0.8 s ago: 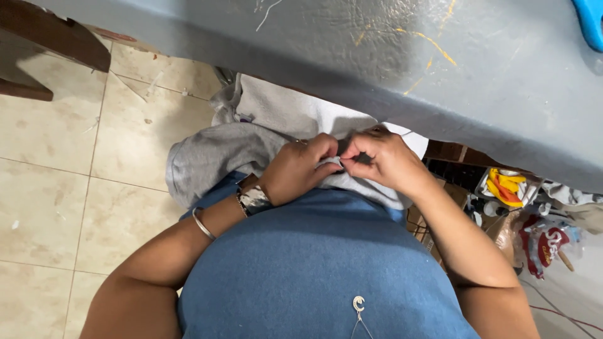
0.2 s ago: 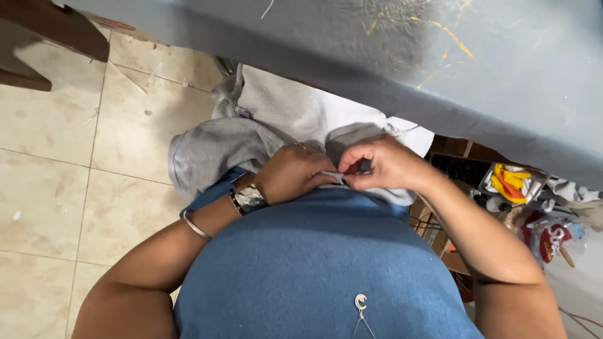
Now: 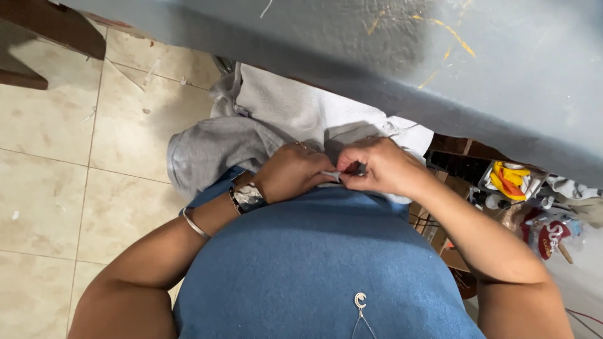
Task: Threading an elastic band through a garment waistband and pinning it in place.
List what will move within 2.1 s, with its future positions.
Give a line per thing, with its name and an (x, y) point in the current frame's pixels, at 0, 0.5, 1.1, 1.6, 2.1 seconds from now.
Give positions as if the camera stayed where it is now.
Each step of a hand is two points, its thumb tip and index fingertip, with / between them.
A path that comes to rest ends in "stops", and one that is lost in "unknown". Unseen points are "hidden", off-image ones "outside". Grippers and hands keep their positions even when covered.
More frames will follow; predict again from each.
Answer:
left hand: (337, 177)/(331, 170) (340, 172)/(334, 161) (333, 156)/(336, 140) (332, 150)/(336, 136) (335, 150)/(337, 135)
right hand: (342, 180)/(341, 170) (343, 175)/(343, 161) (353, 166)/(354, 148) (347, 148)/(348, 140) (345, 152)/(346, 141)

